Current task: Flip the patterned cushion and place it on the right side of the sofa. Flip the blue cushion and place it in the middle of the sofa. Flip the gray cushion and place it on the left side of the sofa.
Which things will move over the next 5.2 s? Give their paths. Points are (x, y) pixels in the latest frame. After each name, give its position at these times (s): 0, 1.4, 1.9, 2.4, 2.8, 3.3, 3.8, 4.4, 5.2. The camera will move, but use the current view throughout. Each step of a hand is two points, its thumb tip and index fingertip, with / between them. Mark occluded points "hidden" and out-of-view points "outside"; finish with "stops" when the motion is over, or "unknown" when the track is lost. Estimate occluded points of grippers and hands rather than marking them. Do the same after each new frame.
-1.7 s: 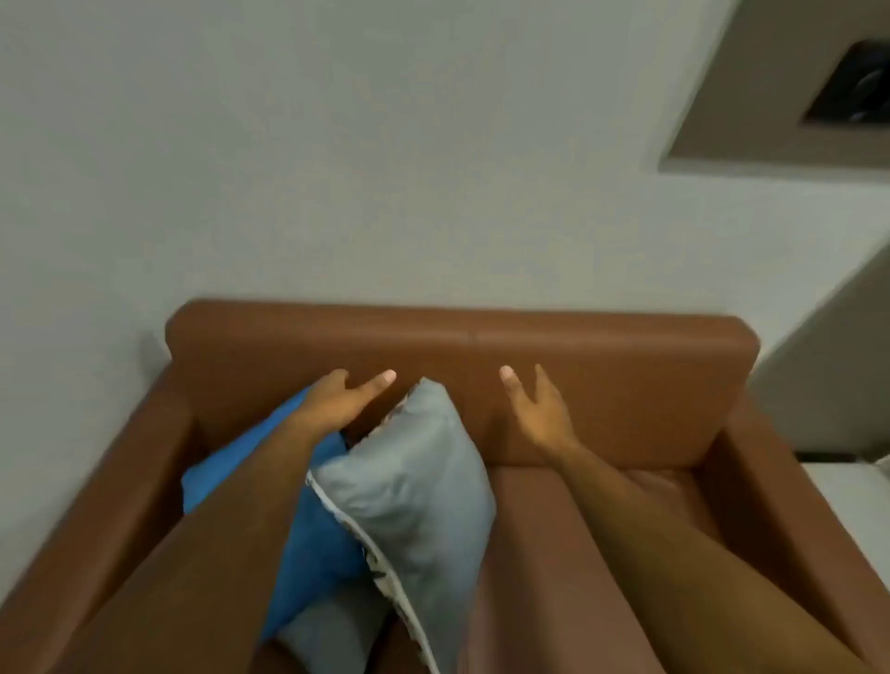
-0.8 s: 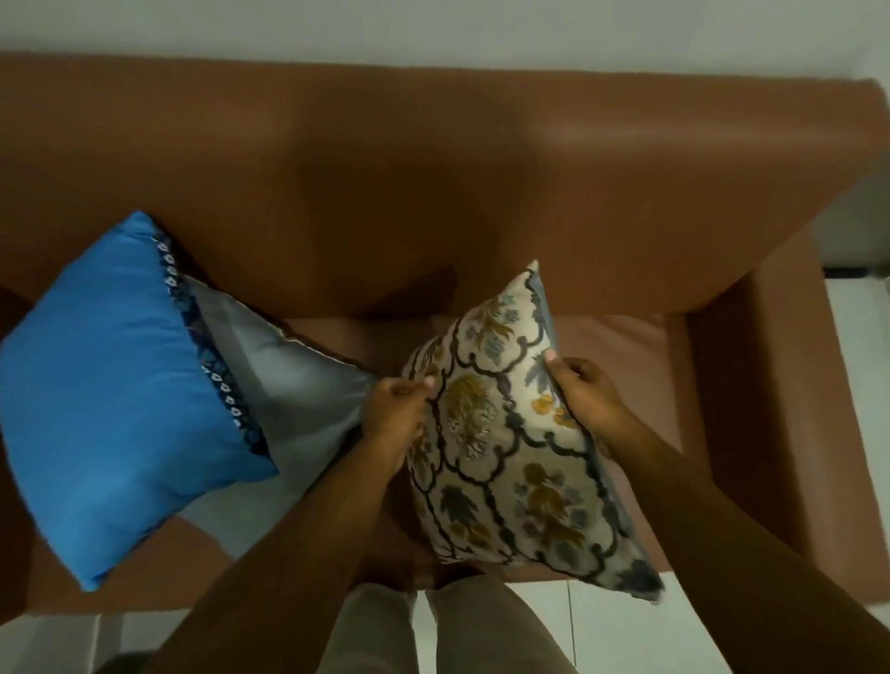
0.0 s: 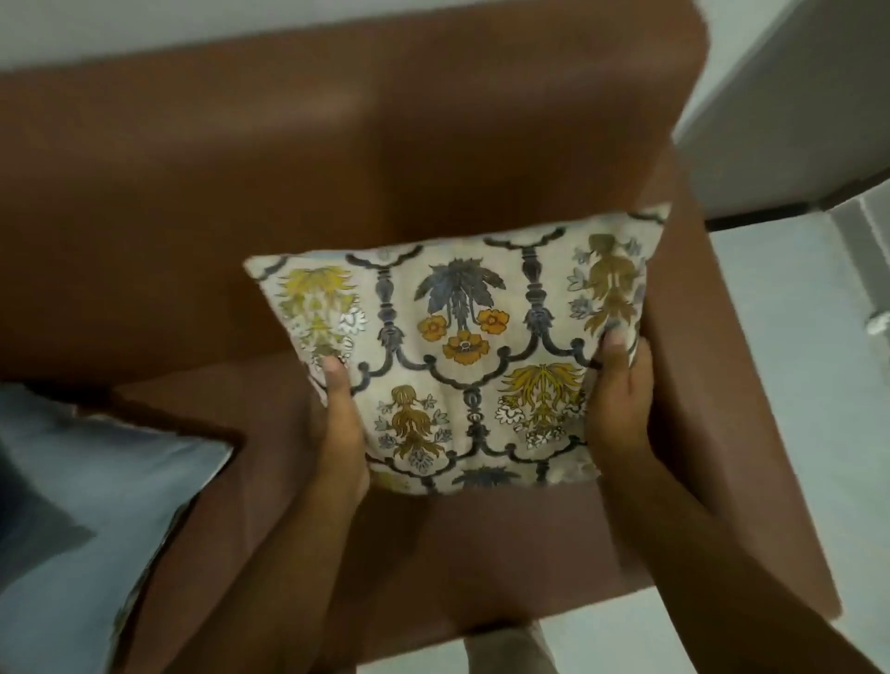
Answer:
cream floral cushion with gray back: (469, 359) (476, 307) stops
blue cushion with patterned front: outside outside outside (1, 464) (68, 452) (11, 367) (161, 340) (193, 351) (171, 347)
cream floral cushion with gray back: (76, 514) (76, 514) (76, 514) (76, 514) (76, 514) (76, 514) (76, 514) (76, 514) (10, 528)
left hand: (343, 347)/(364, 346) outside outside outside outside outside outside outside/(2, 399) outside
right hand: (612, 330)/(601, 317) outside outside outside outside (72, 325)/(101, 367) (216, 248)/(282, 259) (244, 333)/(326, 325) outside/(83, 442)

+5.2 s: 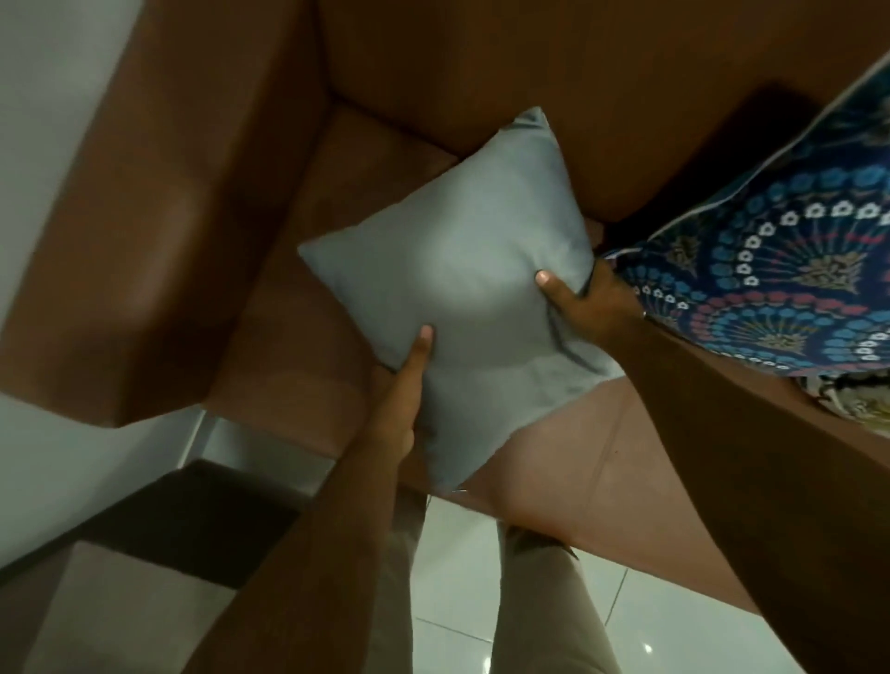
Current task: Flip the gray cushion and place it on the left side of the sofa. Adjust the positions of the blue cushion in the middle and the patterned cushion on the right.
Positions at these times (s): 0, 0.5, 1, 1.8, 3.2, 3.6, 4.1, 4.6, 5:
blue cushion with patterned front: (786, 257) (786, 257) (786, 257) (786, 257) (786, 257) (786, 257) (786, 257) (782, 245) (808, 191)
cream floral cushion with gray back: (466, 292) (424, 342) (457, 131) (496, 120) (377, 33) (384, 48) (398, 71) stops
left hand: (432, 323)/(418, 331) (313, 293)/(302, 300) outside outside (277, 44)/(175, 9) (246, 32)/outside (774, 298)/(739, 183) (873, 300)/outside outside/(761, 115)
right hand: (541, 269)/(588, 262) (540, 311)/(533, 322) (673, 55)/(677, 67) (772, 11)/(744, 58) outside outside (818, 339)/(835, 341) outside/(869, 310) outside

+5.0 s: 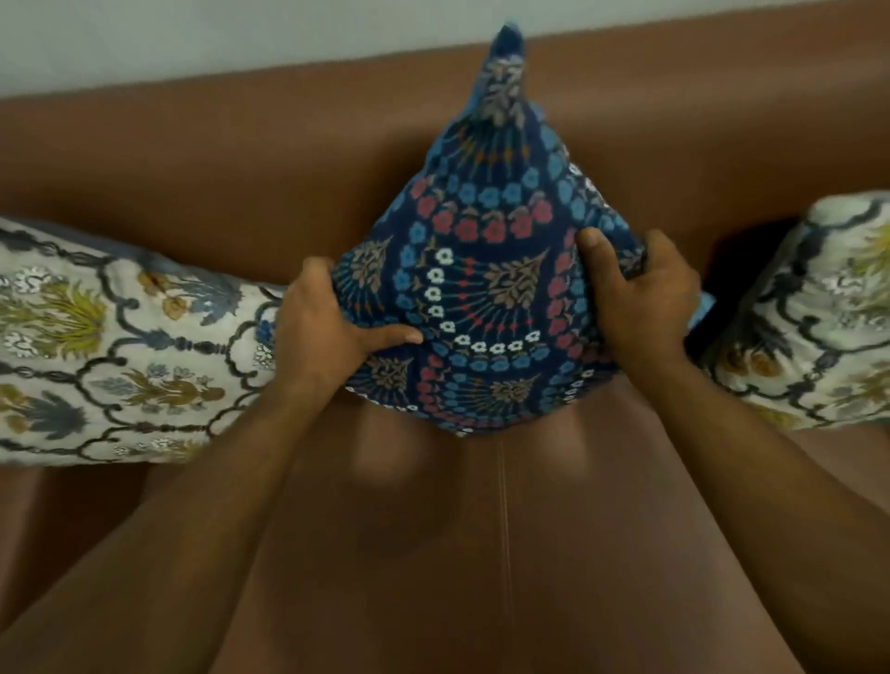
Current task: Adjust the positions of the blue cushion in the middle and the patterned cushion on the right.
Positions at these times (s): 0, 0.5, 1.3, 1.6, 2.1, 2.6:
cream floral cushion with gray back: (820, 320) (820, 320) (820, 320) (820, 320) (854, 311) outside
blue cushion with patterned front: (487, 278) (476, 305) (459, 317) stops
left hand: (428, 324)/(346, 277) (404, 333)/(347, 300) (675, 348)/(577, 285) outside outside/(844, 240) outside/(868, 206)
right hand: (593, 231)/(616, 267) (549, 246)/(564, 236) (732, 349)/(757, 327) outside outside outside

